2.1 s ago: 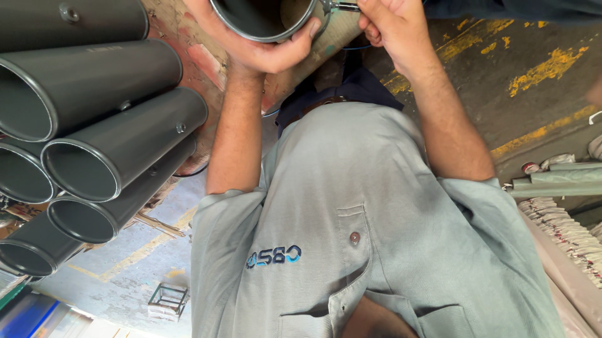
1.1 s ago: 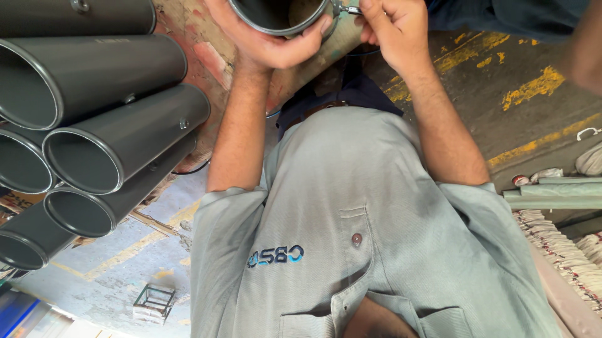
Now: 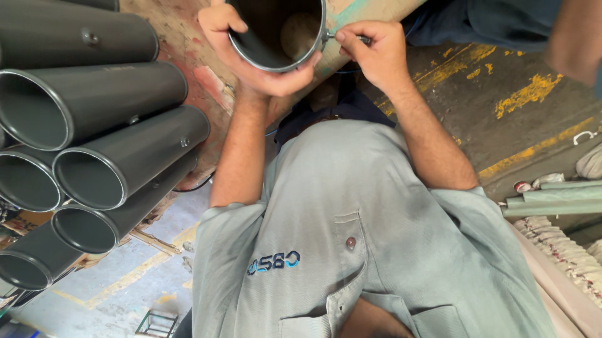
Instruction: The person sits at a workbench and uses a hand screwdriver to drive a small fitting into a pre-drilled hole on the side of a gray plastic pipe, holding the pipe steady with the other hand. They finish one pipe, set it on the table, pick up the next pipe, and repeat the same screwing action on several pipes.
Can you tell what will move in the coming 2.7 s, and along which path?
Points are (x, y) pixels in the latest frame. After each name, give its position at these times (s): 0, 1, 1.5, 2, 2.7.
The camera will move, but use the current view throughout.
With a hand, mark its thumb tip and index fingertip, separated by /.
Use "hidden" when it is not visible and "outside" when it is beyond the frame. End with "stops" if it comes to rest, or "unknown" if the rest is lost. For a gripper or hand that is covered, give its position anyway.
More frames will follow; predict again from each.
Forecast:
gray pipe with side fitting: (282, 28) (287, 15) (292, 23) (290, 23) (295, 27)
small metal hand screwdriver: (354, 38) (363, 37) (363, 39) (360, 38) (376, 41)
left hand: (309, 49)/(240, 22) (318, 46)/(250, 16) (318, 47)/(253, 20) (317, 48)/(250, 19) (327, 55)/outside
right hand: (340, 32)/(338, 37) (344, 36)/(343, 34) (346, 37)/(343, 32) (345, 37)/(344, 31) (365, 39)/(366, 28)

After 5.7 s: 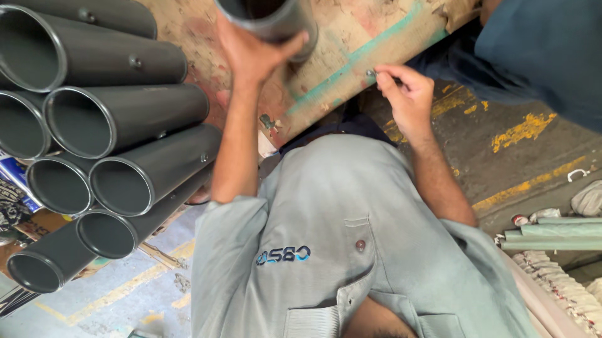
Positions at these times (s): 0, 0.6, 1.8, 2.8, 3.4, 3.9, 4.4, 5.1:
small metal hand screwdriver: (386, 77) (363, 63) (351, 59) (346, 58) (349, 56) (349, 56) (346, 55) (344, 55)
right hand: (380, 76)/(377, 68) (361, 67)/(359, 54) (348, 62)/(353, 53) (354, 50)/(355, 67) (361, 57)/(360, 59) (359, 61)/(363, 57) (360, 53)/(363, 59) (356, 56)/(357, 57)

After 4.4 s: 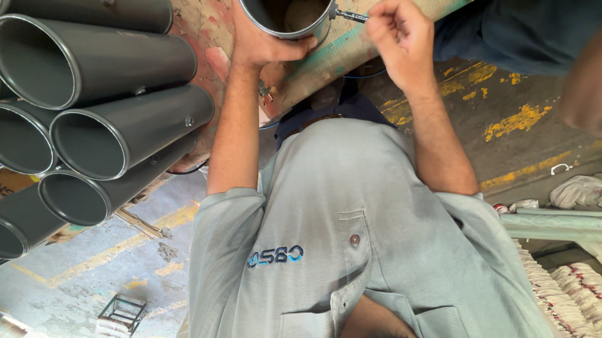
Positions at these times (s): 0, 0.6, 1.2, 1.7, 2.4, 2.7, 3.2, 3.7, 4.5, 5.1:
right hand: (374, 16)/(374, 24) (368, 19)/(369, 20) outside/(360, 22) unknown

